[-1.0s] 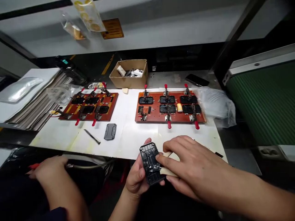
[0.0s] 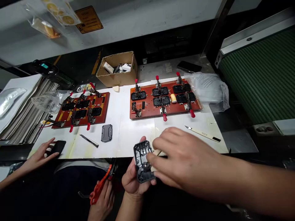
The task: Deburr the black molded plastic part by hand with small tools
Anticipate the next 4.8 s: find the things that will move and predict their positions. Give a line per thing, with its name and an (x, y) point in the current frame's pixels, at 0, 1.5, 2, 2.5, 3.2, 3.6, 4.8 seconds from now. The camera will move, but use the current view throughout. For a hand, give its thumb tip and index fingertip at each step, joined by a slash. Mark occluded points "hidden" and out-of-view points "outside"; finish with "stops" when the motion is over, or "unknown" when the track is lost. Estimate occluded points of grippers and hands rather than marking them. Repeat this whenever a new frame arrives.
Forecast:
black molded plastic part: hidden hidden (157, 149) (159, 148) (168, 154) (168, 156) (168, 150)
cream-handled flush cutters: (154, 161) (209, 121) stops
slim craft knife: (203, 134) hidden (169, 156) (166, 154) (180, 142) (183, 144) (184, 147)

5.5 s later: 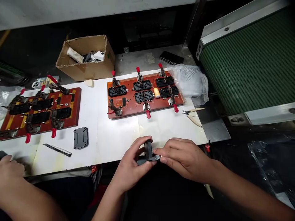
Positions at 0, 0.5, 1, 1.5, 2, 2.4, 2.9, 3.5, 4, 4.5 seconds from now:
black molded plastic part: (148, 150) (148, 151) (155, 159) (136, 134) (144, 137) (146, 137) stops
slim craft knife: (159, 158) (157, 158) (167, 143) (174, 133) (178, 127) stops
yellow-handled deburring tool: (157, 93) (157, 93) (157, 93) (157, 93) (158, 112) (152, 140) (155, 141) (159, 143) (151, 130) (153, 127)
left hand: (154, 159)/(151, 139) (154, 160)/(150, 139) (161, 170)/(160, 147) (141, 136)/(129, 126) (147, 145)/(141, 127) (151, 145)/(143, 128) stops
right hand: (164, 161)/(153, 153) (161, 162)/(154, 156) (157, 152)/(163, 147) (160, 118)/(159, 112) (155, 117)/(154, 111) (153, 142)/(148, 137) (157, 142)/(149, 140) (158, 142)/(151, 141) (153, 134)/(151, 133) (150, 132)/(153, 131)

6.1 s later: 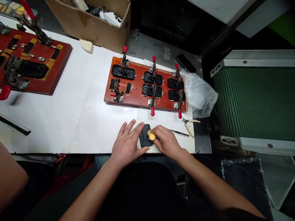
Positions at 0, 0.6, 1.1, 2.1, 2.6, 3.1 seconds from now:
black molded plastic part: (146, 136) (146, 137) (147, 136) (140, 176) (125, 182) (104, 193)
yellow-handled deburring tool: (151, 136) (166, 90) (167, 93) stops
red air blow gun: (190, 157) (190, 157) (190, 157) (191, 156) (199, 188) (149, 174)
left hand: (147, 145)/(145, 123) (146, 145)/(147, 125) (148, 147)/(147, 125) (147, 195)/(132, 158) (128, 190)/(123, 169) (105, 199)/(106, 173)
right hand: (155, 138)/(150, 137) (165, 91)/(170, 89) unknown

